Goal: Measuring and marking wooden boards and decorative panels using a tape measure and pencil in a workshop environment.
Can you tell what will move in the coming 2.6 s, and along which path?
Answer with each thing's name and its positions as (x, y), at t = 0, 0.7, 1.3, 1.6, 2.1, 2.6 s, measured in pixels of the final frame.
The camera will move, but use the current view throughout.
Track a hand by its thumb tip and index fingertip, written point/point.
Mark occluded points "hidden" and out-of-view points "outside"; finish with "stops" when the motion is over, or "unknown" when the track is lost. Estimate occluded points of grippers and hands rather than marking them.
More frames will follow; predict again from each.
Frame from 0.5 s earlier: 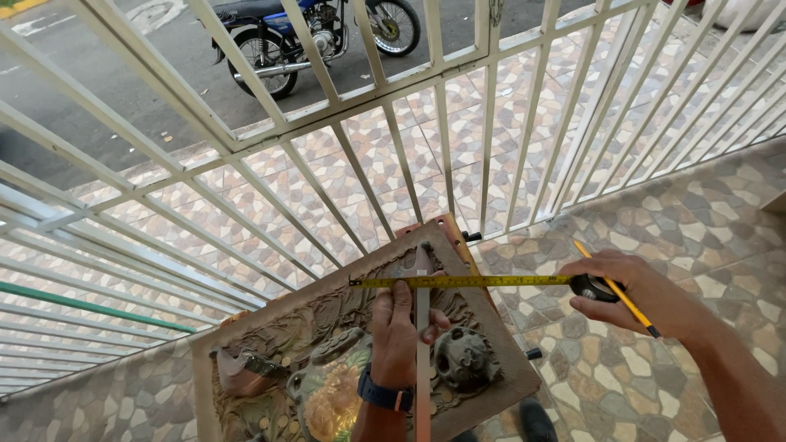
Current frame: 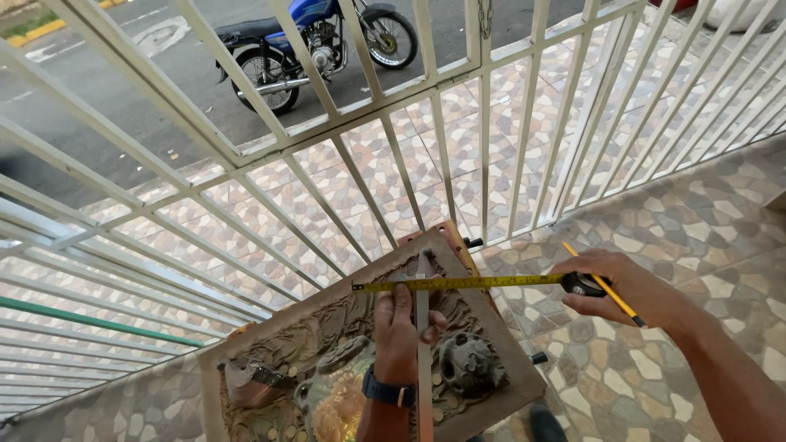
tape measure with yellow blade: (583, 285) (581, 286) (580, 287) (580, 287) (578, 287) (612, 297)
yellow pencil: (603, 285) (601, 285) (600, 287) (600, 286) (598, 286) (635, 300)
thin wooden strip: (424, 354) (424, 355) (423, 354) (423, 354) (422, 354) (358, 401)
left hand: (401, 283)/(422, 290) (401, 283)/(419, 295) (399, 286)/(416, 293) (400, 285)/(414, 294) (399, 285)/(415, 295) (355, 290)/(352, 291)
right hand: (565, 300)/(547, 275) (560, 300)/(545, 276) (560, 300)/(544, 276) (558, 300)/(542, 276) (557, 300)/(541, 275) (592, 309)/(584, 284)

